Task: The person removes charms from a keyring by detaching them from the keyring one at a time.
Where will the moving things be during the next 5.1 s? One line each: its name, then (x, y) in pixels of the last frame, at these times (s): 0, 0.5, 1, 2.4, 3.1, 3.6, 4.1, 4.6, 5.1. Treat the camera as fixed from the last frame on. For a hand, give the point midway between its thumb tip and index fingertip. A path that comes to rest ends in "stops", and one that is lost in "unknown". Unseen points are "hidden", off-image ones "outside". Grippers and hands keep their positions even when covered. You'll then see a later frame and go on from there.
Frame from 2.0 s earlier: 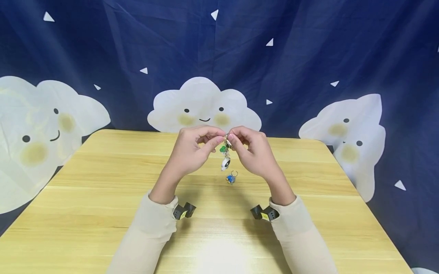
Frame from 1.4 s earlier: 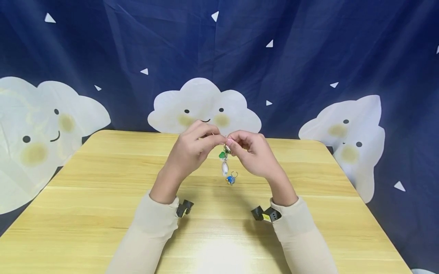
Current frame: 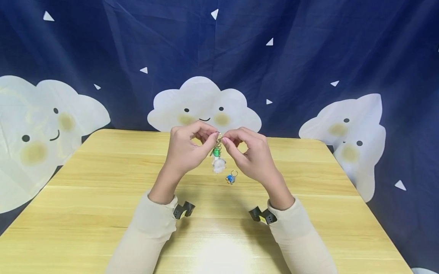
white cartoon figure charm: (219, 164) (220, 162) (220, 160) (220, 159) (218, 161) (216, 160) (219, 160) (226, 156) (234, 162)

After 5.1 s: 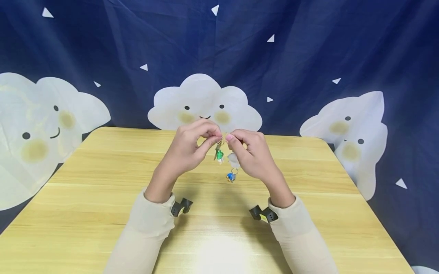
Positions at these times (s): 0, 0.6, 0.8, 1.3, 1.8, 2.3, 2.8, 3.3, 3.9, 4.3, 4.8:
metal keyring with key: (219, 145) (223, 139) (221, 142) (226, 139) (225, 141) (226, 141) (226, 139) (229, 135) (229, 134) (229, 134) (224, 141)
green and white charm: (219, 155) (220, 150) (220, 152) (226, 151) (228, 151) (228, 151) (227, 149) (228, 152) (225, 151) (227, 150) (218, 154)
left hand: (219, 139) (220, 133) (221, 135) (224, 139) (226, 139) (226, 138) (225, 137) (228, 141) (227, 140) (227, 141) (221, 139)
right hand: (229, 144) (229, 140) (229, 141) (230, 137) (230, 138) (230, 137) (231, 136) (231, 136) (231, 137) (234, 136) (231, 139)

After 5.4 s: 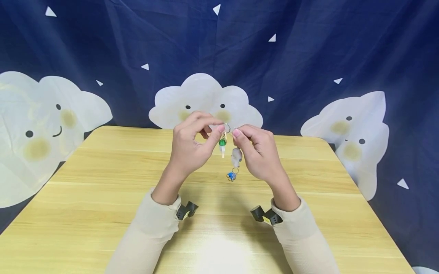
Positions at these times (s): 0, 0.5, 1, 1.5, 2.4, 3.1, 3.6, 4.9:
metal keyring with key: (226, 132) (226, 134) (222, 132) (218, 130) (219, 131) (222, 134) (229, 135) (224, 144)
white cartoon figure charm: (237, 157) (235, 155) (234, 159) (247, 169) (243, 175) stops
green and white charm: (222, 145) (222, 145) (218, 144) (215, 142) (215, 143) (218, 147) (227, 149) (224, 155)
left hand: (221, 126) (219, 125) (216, 122) (212, 122) (215, 123) (218, 129) (223, 131) (226, 135)
right hand: (234, 139) (231, 139) (230, 146) (244, 160) (246, 156) (231, 135) (233, 133) (229, 140)

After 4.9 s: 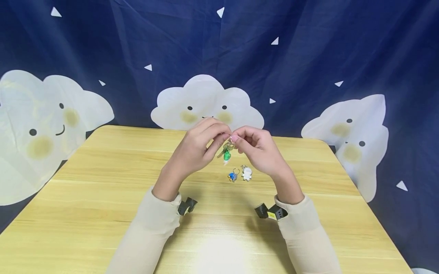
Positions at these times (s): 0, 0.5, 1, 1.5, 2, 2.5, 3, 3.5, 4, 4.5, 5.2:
green and white charm: (226, 156) (222, 151) (227, 151) (228, 153) (221, 153) hidden hidden hidden (235, 156) (236, 156) (235, 149)
left hand: (229, 136) (220, 130) (222, 133) (220, 133) (217, 131) (218, 134) (218, 136) (222, 141) (223, 144) (226, 144) (226, 133)
right hand: (231, 141) (230, 141) (229, 137) (228, 140) (225, 142) (221, 148) (228, 145) (233, 145) (233, 145) (234, 145) (237, 137)

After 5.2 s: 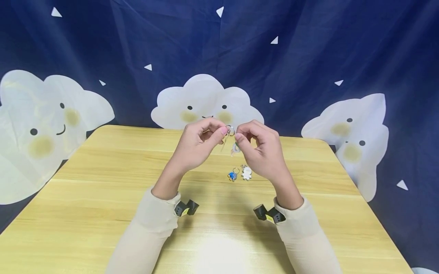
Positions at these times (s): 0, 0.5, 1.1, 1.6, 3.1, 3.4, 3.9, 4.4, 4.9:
metal keyring with key: (227, 135) (225, 140) (226, 140) (228, 135) (221, 138) (218, 135) (210, 145) (205, 177) (211, 172)
green and white charm: (235, 148) (235, 149) (233, 149) (232, 146) (230, 145) (233, 143) (224, 155) (223, 178) (221, 174)
left hand: (226, 132) (225, 132) (225, 131) (224, 128) (221, 127) (217, 124) (212, 135) (207, 172) (208, 168)
right hand: (236, 136) (237, 136) (235, 136) (235, 135) (233, 135) (233, 133) (221, 150) (218, 172) (217, 169)

